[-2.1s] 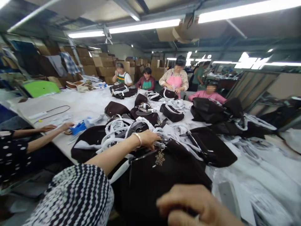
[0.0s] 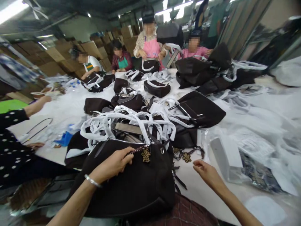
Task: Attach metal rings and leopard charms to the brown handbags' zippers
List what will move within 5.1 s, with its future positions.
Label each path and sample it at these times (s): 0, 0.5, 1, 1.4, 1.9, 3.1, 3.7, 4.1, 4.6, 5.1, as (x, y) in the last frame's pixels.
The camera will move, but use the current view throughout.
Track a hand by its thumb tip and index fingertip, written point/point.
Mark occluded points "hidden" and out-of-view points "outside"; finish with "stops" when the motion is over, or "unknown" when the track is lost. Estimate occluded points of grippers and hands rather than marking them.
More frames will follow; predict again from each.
small metal ring: hidden hidden hidden hidden (193, 169) (146, 153) (146, 159) (145, 159) hidden hidden
left hand: (136, 155)/(138, 154) (144, 170)/(144, 171) unknown
right hand: (194, 166)/(193, 165) (203, 171)/(200, 172) (206, 167)/(203, 165) (200, 165)/(202, 169) (196, 171)/(192, 171) (156, 157)/(154, 154) (151, 159)/(150, 163) (150, 159)/(150, 163) (143, 156)/(139, 150) (144, 155)/(144, 160)

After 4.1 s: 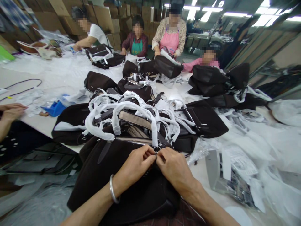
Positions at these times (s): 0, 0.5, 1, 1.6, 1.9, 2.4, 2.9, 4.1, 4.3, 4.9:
leopard charm: hidden (150, 150) (149, 149) (147, 157) (144, 160) (144, 162) (146, 164) stops
left hand: (153, 156)/(155, 157) (148, 143)/(146, 151) (150, 148)/(151, 145) (148, 151)/(151, 150) (148, 153)/(150, 152) (149, 153)/(150, 154) (152, 154)/(150, 156) (152, 153)/(150, 155) (152, 152)/(149, 155) (150, 151)/(148, 155)
right hand: (160, 155)/(159, 160) (161, 152)/(157, 145) (160, 151)/(160, 156) (158, 152)/(156, 156) (157, 153)/(155, 158) (157, 154)/(154, 159) (154, 154)/(151, 159) (155, 154)/(151, 157) stops

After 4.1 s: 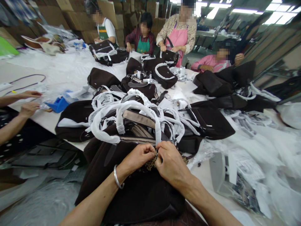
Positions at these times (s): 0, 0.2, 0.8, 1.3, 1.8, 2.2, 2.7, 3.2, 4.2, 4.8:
leopard charm: (150, 164) (150, 164) (150, 163) (150, 161) (149, 161) (151, 165) (150, 164) (151, 165) (154, 159) (157, 159)
left hand: (158, 154)/(155, 156) (158, 153)/(155, 156) (156, 151)/(154, 156) (155, 151)/(153, 153) (155, 149)/(152, 152) (156, 154)/(154, 154) (155, 154)/(153, 154) (156, 153)/(155, 155) (153, 146)/(152, 145) (157, 150)/(158, 150)
right hand: (161, 156)/(156, 158) (161, 157)/(156, 157) (160, 155)/(157, 157) (162, 155)/(159, 153) (161, 158)/(158, 158) (161, 158)/(160, 162) (159, 157)/(158, 162) (159, 158)/(158, 163) (165, 152)/(162, 154) (169, 150)/(164, 147)

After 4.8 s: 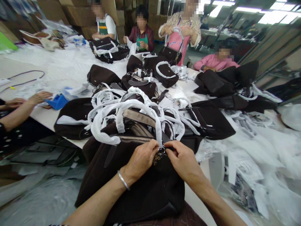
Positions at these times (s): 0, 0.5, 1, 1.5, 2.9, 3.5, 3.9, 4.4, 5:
leopard charm: (157, 159) (159, 158) hidden hidden (154, 154) (156, 154) (156, 155) (158, 157) (156, 159)
left hand: (157, 149)/(158, 150) (159, 149)/(161, 151) (158, 147)/(159, 151) (155, 145)/(155, 149) (156, 141)/(155, 144) (155, 144)/(155, 147) (153, 148)/(153, 151) (153, 149)/(153, 149) (154, 149)/(153, 146)
right hand: (169, 149)/(164, 147) (171, 155)/(163, 143) (166, 151)/(165, 148) (161, 139)/(163, 143) (165, 130)/(166, 135) (165, 147)/(165, 151) (165, 147)/(166, 151) (163, 147)/(166, 154) (162, 148)/(160, 152)

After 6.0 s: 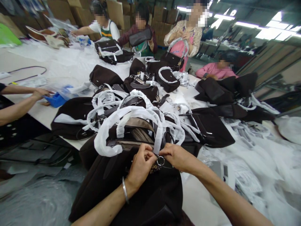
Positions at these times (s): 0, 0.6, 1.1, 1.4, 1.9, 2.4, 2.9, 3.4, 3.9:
small metal ring: hidden hidden (163, 155) (164, 153) (161, 155) (163, 154) (154, 153) (161, 152) (162, 153)
left hand: (155, 157)/(152, 151) (154, 152)/(154, 152) (162, 153)/(163, 157) (163, 153)/(164, 158) (159, 150)/(159, 158) (164, 155)/(162, 161) (152, 146)/(153, 150) (165, 161)/(162, 166) (163, 158)/(161, 162)
right hand: (166, 155)/(159, 161) (167, 150)/(166, 154) (173, 147)/(171, 149) (176, 136)/(170, 140) (176, 143)/(177, 136) (164, 147)/(163, 147) (165, 150)/(165, 148) (162, 147)/(163, 142) (163, 150)/(162, 151)

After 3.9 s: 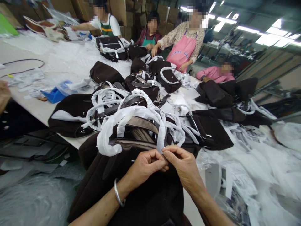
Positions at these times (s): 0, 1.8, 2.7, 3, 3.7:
small metal ring: (164, 155) (159, 155) (157, 154) (158, 151) (162, 159)
left hand: (166, 160)/(163, 165) (160, 157)/(157, 163) (157, 153)/(155, 161) (159, 154)/(157, 162) (156, 157)/(157, 159)
right hand: (165, 152)/(164, 153) (162, 155)/(163, 159) (162, 154)/(160, 160) (162, 152)/(161, 158) (170, 158)/(167, 161)

